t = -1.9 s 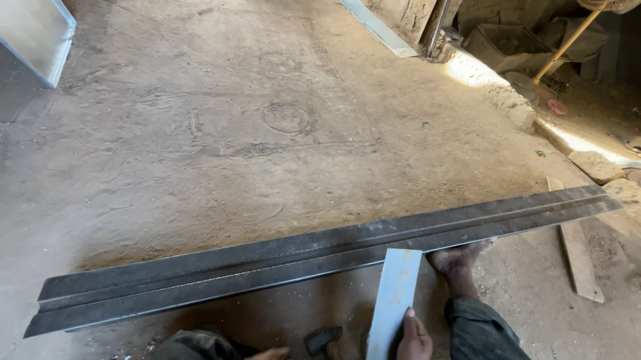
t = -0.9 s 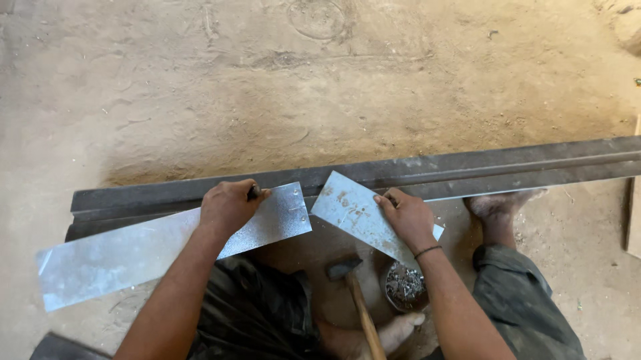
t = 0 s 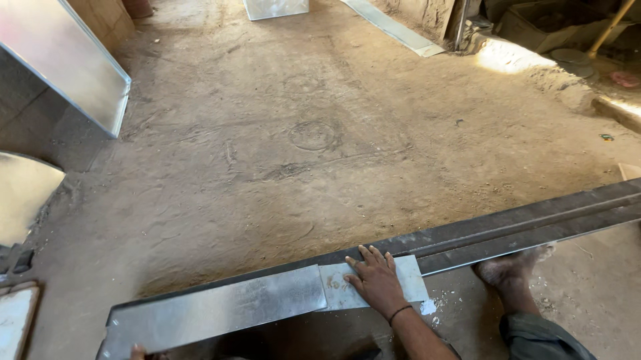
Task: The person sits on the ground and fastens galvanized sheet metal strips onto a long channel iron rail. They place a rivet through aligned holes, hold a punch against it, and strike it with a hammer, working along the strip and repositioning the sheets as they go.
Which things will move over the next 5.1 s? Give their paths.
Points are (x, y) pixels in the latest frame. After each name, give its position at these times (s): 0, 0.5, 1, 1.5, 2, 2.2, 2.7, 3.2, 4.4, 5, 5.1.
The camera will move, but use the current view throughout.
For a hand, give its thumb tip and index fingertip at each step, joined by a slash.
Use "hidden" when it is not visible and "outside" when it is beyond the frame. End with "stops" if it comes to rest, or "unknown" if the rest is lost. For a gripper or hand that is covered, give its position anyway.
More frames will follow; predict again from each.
long galvanized metal strip: (215, 313) (229, 306) (244, 310) (248, 311) (255, 319) (257, 317) (258, 317) (263, 315) (246, 323) (251, 316) (250, 316)
small steel punch: (272, 309) (275, 322) (311, 311) (314, 322) (326, 315) (326, 315) (326, 317) (326, 317) (323, 309) (324, 294) (325, 289)
left hand: (140, 299)/(156, 304) (284, 314)/(277, 292) (324, 319)/(325, 286) (326, 335)/(329, 297) (330, 332)/(335, 297) (330, 335)/(336, 298) (328, 333)/(336, 299) (326, 333)/(336, 299) (320, 324)/(334, 281) (326, 318)/(332, 269) (325, 318)/(331, 271)
right hand: (346, 278)/(349, 258) (368, 320)/(362, 275) (370, 322)/(358, 284) (368, 324)/(358, 287) (368, 323)/(358, 287) (367, 325)/(358, 290) (368, 325)/(357, 289) (369, 327)/(357, 289) (377, 305)/(376, 272) (436, 358)/(434, 352) (431, 356)/(428, 348)

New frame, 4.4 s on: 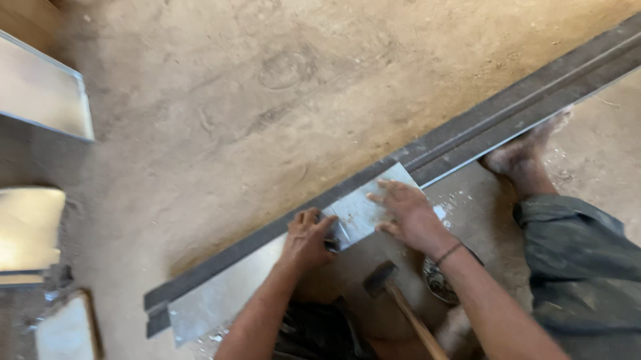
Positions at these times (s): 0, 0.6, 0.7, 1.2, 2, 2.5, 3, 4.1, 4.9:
short rust-spotted galvanized sheet: (373, 205) (374, 195) (373, 195) (371, 194) (361, 188) (361, 184) (363, 184) (362, 180) (343, 178)
small steel punch: (330, 243) (327, 229) (327, 225) (327, 220) (329, 208) (330, 210) (332, 209) (334, 200) (341, 209)
wooden-handled hammer: (405, 308) (405, 308) (405, 308) (405, 308) (405, 308) (405, 308) (405, 308) (405, 308) (419, 325)
small metal rivet: hidden hidden hidden hidden (364, 229) (351, 226) (358, 222) hidden hidden
left hand: (331, 257)/(334, 215) (334, 251)/(328, 204) (333, 251)/(328, 206) (335, 250)/(330, 206) (333, 240)/(329, 198) (334, 240)/(328, 198) (337, 239)/(330, 201) (332, 206)/(329, 204) (352, 219)/(349, 209)
right hand: (379, 227)/(370, 195) (450, 256)/(448, 251) (446, 256)/(441, 249) (448, 265)/(447, 254) (362, 227)/(362, 225) (352, 221)/(352, 219) (357, 224)/(360, 216) (360, 229)/(346, 218) (399, 294)/(414, 290)

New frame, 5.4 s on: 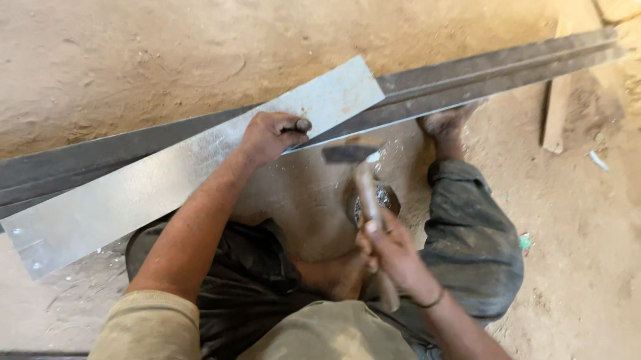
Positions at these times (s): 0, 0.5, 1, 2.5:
small steel punch: (298, 126) (299, 128) (303, 128) (259, 94)
wooden-handled hammer: (372, 215) (345, 190) (433, 186) (387, 160)
left hand: (306, 139)/(305, 126) (305, 139)/(306, 125) (306, 139)/(306, 126) (272, 91)/(271, 87)
right hand: (368, 227)/(365, 219) (348, 184)/(350, 200) (390, 191)/(383, 199) (394, 171)/(372, 187)

